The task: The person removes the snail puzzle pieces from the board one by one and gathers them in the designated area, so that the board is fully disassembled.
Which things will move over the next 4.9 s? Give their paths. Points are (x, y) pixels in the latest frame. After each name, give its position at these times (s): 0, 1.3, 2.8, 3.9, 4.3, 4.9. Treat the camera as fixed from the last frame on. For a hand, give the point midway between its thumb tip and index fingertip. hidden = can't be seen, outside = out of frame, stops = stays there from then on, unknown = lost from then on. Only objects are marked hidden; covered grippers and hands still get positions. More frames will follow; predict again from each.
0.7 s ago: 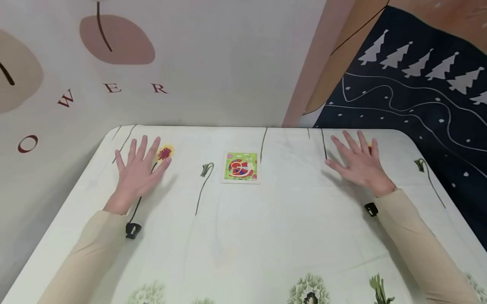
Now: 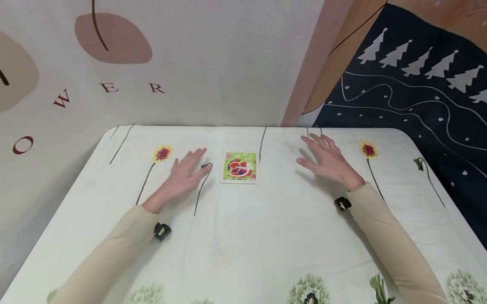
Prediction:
wooden snail puzzle board: (240, 167) (242, 173) (242, 177) stops
left hand: (200, 157) (220, 173) (242, 193) stops
right hand: (295, 148) (277, 155) (260, 163) (232, 161) (225, 163) (222, 165)

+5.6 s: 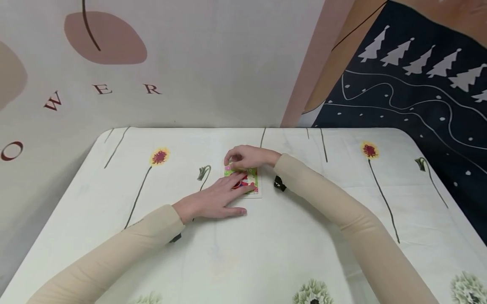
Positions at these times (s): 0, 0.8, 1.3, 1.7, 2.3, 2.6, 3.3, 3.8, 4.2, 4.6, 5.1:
puzzle corner piece with pink flower: (230, 169) (230, 168) (229, 167) (230, 166) (233, 163) (236, 161) (245, 156) (255, 154) (261, 154) (266, 155) (273, 155)
right hand: (221, 167) (222, 167) (223, 165) (223, 163) (227, 158) (229, 156) (238, 151) (248, 150) (254, 148) (258, 149) (267, 149)

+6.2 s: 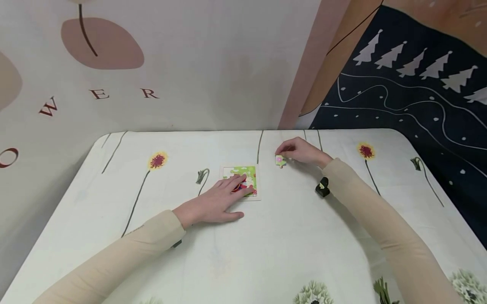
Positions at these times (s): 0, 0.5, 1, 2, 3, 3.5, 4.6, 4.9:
right hand: (273, 154) (272, 154) (271, 151) (257, 154) (235, 164) (227, 168) stops

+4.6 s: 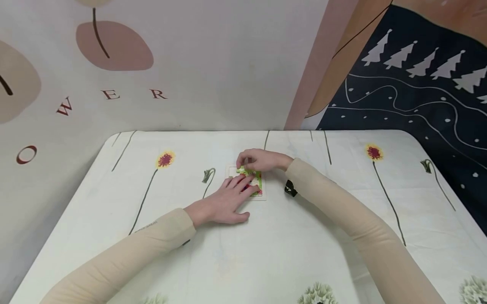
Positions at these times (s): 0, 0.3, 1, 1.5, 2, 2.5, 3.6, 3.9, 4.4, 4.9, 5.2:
green puzzle edge piece: (245, 171) (245, 169) (247, 167) (252, 166) (261, 163) (266, 162) (282, 162) (286, 162) (292, 161) (297, 161) (298, 161)
right hand: (235, 169) (235, 167) (239, 163) (244, 160) (252, 158) (258, 157) (273, 156) (277, 156) (285, 156) (290, 155) (291, 156)

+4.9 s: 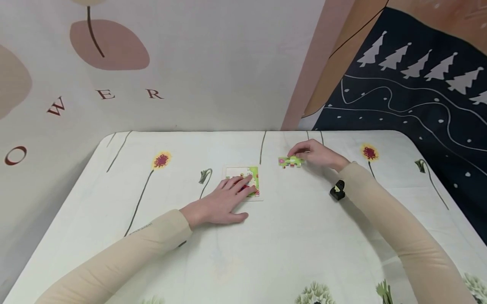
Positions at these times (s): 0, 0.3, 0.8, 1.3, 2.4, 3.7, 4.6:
right hand: (286, 156) (287, 156) (288, 157) (288, 156) (287, 153) (262, 161) (244, 168)

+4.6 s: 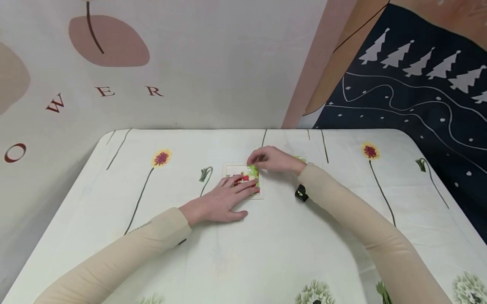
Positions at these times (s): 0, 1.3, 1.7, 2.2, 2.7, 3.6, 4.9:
lime green puzzle corner piece: (253, 171) (254, 169) (255, 168) (258, 166) (266, 162) (287, 163) (311, 160)
right hand: (244, 166) (245, 167) (248, 164) (249, 159) (259, 155) (279, 156) (303, 154)

